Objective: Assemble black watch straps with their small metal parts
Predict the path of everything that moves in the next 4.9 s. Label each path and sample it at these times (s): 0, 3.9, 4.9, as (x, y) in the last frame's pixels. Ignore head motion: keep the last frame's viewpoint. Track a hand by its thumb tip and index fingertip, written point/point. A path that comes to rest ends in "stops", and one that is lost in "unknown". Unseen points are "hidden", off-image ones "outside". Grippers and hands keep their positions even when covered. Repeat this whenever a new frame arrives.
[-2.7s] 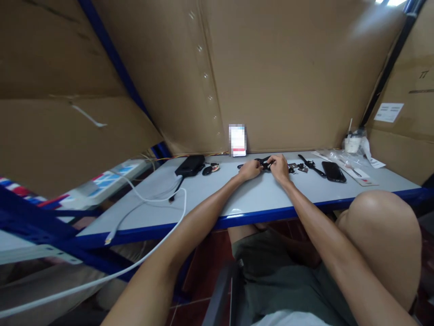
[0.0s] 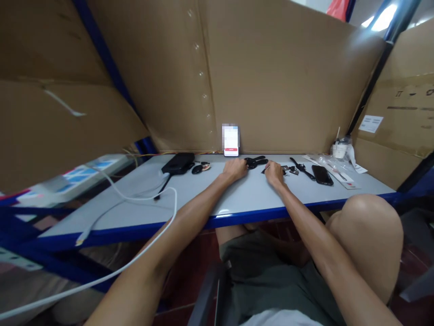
black watch with strap: (300, 168) (290, 157) (294, 159)
left hand: (248, 167)/(245, 167) (259, 173)/(264, 164) (257, 172)/(261, 166)
right hand: (269, 170)/(265, 168) (298, 156)/(302, 157) (303, 159)/(303, 158)

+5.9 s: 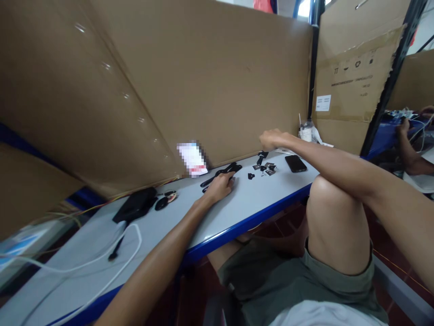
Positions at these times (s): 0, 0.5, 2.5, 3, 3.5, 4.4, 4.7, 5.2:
black watch with strap: (262, 155) (262, 160) (264, 154) (272, 155) (260, 156) (241, 167) stops
left hand: (232, 181)/(235, 173) (232, 181)/(235, 174) (231, 181)/(235, 174) (232, 181)/(236, 174) (233, 180)/(236, 172) (241, 169)/(242, 177) stops
right hand: (268, 152)/(266, 149) (269, 157)/(269, 156) (269, 150)/(268, 148) (277, 151)/(276, 151) (265, 151)/(264, 148) (244, 156)/(245, 149) (245, 152)/(247, 156) (245, 156)/(246, 158)

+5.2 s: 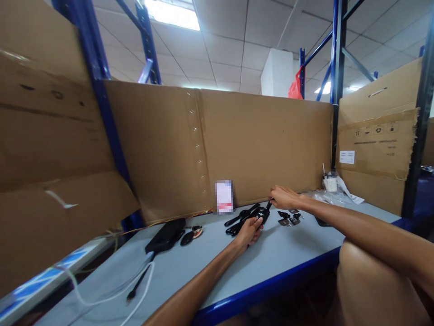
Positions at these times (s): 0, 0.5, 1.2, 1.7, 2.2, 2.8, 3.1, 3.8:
black watch with strap: (264, 214) (263, 215) (260, 215) (260, 217) (262, 221) (262, 221) (259, 224) (262, 222)
left hand: (265, 215)/(261, 226) (266, 216)/(262, 227) (266, 217)/(260, 226) (265, 218)/(259, 226) (267, 222)/(259, 230) (263, 225)/(260, 232) stops
right hand: (272, 201)/(272, 203) (267, 209)/(268, 212) (259, 221)/(261, 216) (260, 222)/(261, 218) (260, 224)/(263, 218) (263, 218)/(267, 218) (262, 221)/(261, 222) (269, 218)/(266, 221)

